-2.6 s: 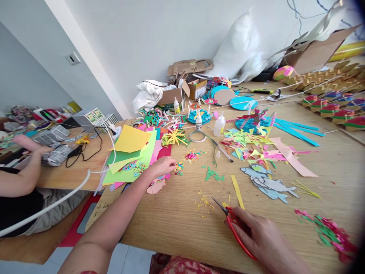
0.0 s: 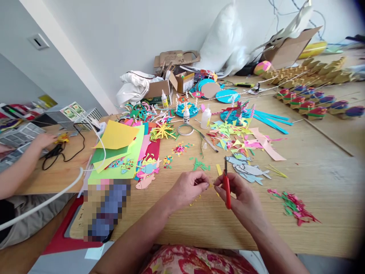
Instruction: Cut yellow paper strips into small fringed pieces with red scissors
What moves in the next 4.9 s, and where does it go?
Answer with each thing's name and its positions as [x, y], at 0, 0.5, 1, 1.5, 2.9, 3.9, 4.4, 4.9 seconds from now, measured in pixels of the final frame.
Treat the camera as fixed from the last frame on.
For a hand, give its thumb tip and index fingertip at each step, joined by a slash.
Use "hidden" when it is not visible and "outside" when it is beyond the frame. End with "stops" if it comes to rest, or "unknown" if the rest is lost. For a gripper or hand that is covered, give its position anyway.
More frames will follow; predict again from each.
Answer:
red-handled scissors: [227, 185] [220, 182] [217, 182] [215, 182] [213, 205] [215, 209] stops
small yellow paper piece: [212, 183] [209, 184] [206, 183] [204, 181] [198, 180] [194, 184] stops
left hand: [208, 186]/[209, 188] [207, 186]/[209, 190] [205, 185]/[205, 189] [204, 184]/[206, 188] [199, 182]/[197, 187] [194, 188]/[193, 192] stops
right hand: [216, 186]/[217, 184] [214, 184]/[213, 182] [212, 184]/[212, 183] [210, 184]/[209, 180] [209, 199]/[210, 203] [209, 203]/[215, 212] [209, 203]/[213, 211] [209, 205]/[215, 214]

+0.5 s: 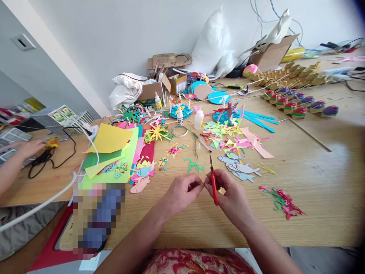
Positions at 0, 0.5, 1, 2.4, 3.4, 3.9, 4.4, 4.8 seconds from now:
red-handled scissors: [214, 182] [211, 182] [209, 182] [208, 205] [210, 209] stops
small yellow paper piece: [203, 184] [200, 183] [197, 182] [192, 181] [188, 186] stops
left hand: [202, 186]/[203, 190] [199, 186]/[200, 190] [198, 185]/[200, 188] [193, 183]/[192, 188] [189, 189]/[188, 193] [189, 188]/[189, 193] [188, 188]/[186, 195] [187, 187]/[185, 192]
right hand: [207, 184]/[207, 182] [206, 185]/[206, 183] [204, 184]/[203, 180] [203, 199]/[204, 203] [204, 204]/[209, 212] [203, 204]/[208, 211] [204, 205]/[209, 214] [203, 205]/[209, 215]

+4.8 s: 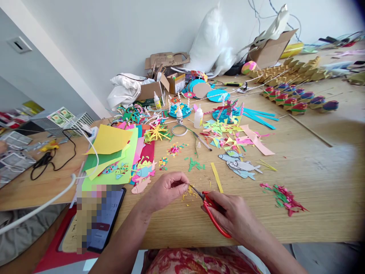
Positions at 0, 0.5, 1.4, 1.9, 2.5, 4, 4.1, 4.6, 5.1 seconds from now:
red-handled scissors: [210, 209] [210, 208] [211, 210] [209, 210] [211, 212] [204, 181] [204, 181] [205, 199] [203, 202]
small yellow paper piece: [189, 183] [188, 183] [189, 185] [186, 185] [182, 183] [192, 185] [192, 185] [185, 179] [186, 179]
left hand: [188, 186]/[187, 191] [190, 187]/[189, 191] [188, 188]/[188, 193] [185, 186]/[184, 189] [179, 185]/[180, 189] [189, 187]/[191, 191] [190, 187]/[192, 191] [186, 181]/[185, 185] [187, 182]/[186, 186]
right hand: [205, 203]/[211, 213] [204, 203]/[211, 212] [205, 204]/[212, 213] [203, 205]/[211, 215] [200, 207]/[211, 220] [196, 184]/[197, 182] [196, 184]/[197, 182] [199, 194]/[203, 202] [197, 198]/[201, 204]

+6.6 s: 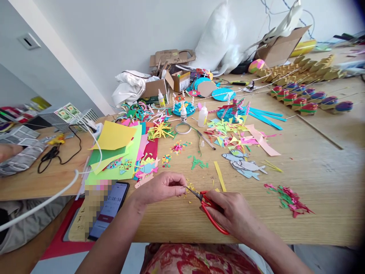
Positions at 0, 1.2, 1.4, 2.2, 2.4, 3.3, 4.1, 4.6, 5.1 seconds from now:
red-handled scissors: [209, 208] [209, 208] [210, 207] [209, 207] [212, 204] [205, 180] [206, 203] [207, 205] [210, 203]
small yellow paper piece: [186, 186] [186, 186] [186, 184] [187, 187] [188, 183] [194, 184] [188, 178] [187, 181] [179, 178]
left hand: [187, 190]/[184, 194] [185, 191]/[182, 195] [185, 189]/[183, 193] [187, 191]/[184, 195] [188, 185]/[187, 190] [192, 187]/[192, 195] [188, 179]/[189, 185] [188, 183]/[188, 187] [177, 177]/[176, 183]
right hand: [203, 203]/[207, 208] [203, 203]/[209, 209] [203, 202]/[210, 211] [203, 202]/[209, 208] [204, 199]/[211, 208] [198, 185]/[199, 183] [200, 198]/[204, 207] [200, 199]/[206, 209] [204, 198]/[211, 208]

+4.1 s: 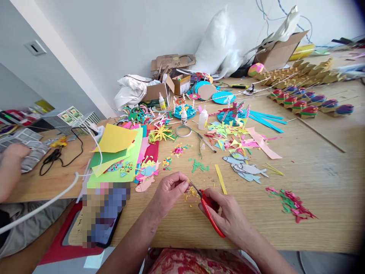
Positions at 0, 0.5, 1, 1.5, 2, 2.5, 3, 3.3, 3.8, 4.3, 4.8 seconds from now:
red-handled scissors: [208, 207] [208, 209] [211, 207] [218, 208] [224, 205] [244, 200] [238, 196] [230, 178] [203, 164] [201, 167] [198, 167]
small yellow paper piece: [189, 181] [188, 184] [179, 182] hidden hidden hidden hidden hidden hidden hidden hidden
small yellow paper piece: hidden hidden hidden hidden hidden hidden [225, 193] [212, 177] [192, 168] stops
left hand: [189, 183]/[190, 188] [189, 186]/[189, 190] [177, 180]/[177, 186] [162, 162]/[163, 167] [170, 163]/[172, 166] [219, 196]/[219, 194] [221, 193]/[222, 194] [207, 181]/[211, 183] [190, 169]/[189, 170] stops
right hand: [201, 201]/[205, 211] [201, 203]/[208, 213] [205, 202]/[212, 213] [216, 203]/[213, 202] [218, 201]/[219, 208] [233, 194]/[238, 204] [227, 193]/[232, 200] [217, 175]/[223, 180] [192, 167]/[198, 166] [193, 170]/[195, 169] [193, 169]/[194, 169]

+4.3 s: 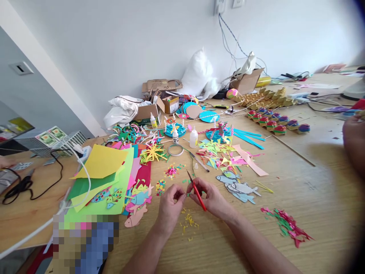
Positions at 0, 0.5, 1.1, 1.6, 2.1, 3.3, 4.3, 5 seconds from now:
red-handled scissors: [197, 191] [193, 191] [196, 187] [196, 189] [195, 189] [210, 228] [216, 243] [217, 242]
small yellow paper piece: [187, 193] [186, 194] [186, 190] [185, 192] [187, 194] [191, 201] [190, 213] [192, 212]
left hand: [183, 195]/[184, 198] [183, 195]/[185, 197] [185, 195]/[186, 191] [183, 194]/[185, 198] [187, 195]/[188, 200] [191, 203]/[192, 208] [190, 217]/[189, 222] [194, 215]/[192, 219]
right hand: [189, 195]/[191, 194] [188, 194]/[190, 194] [190, 190]/[191, 190] [189, 192]/[190, 190] [189, 193]/[191, 191] [202, 222]/[209, 232] [208, 236]/[217, 247] [209, 234]/[217, 248]

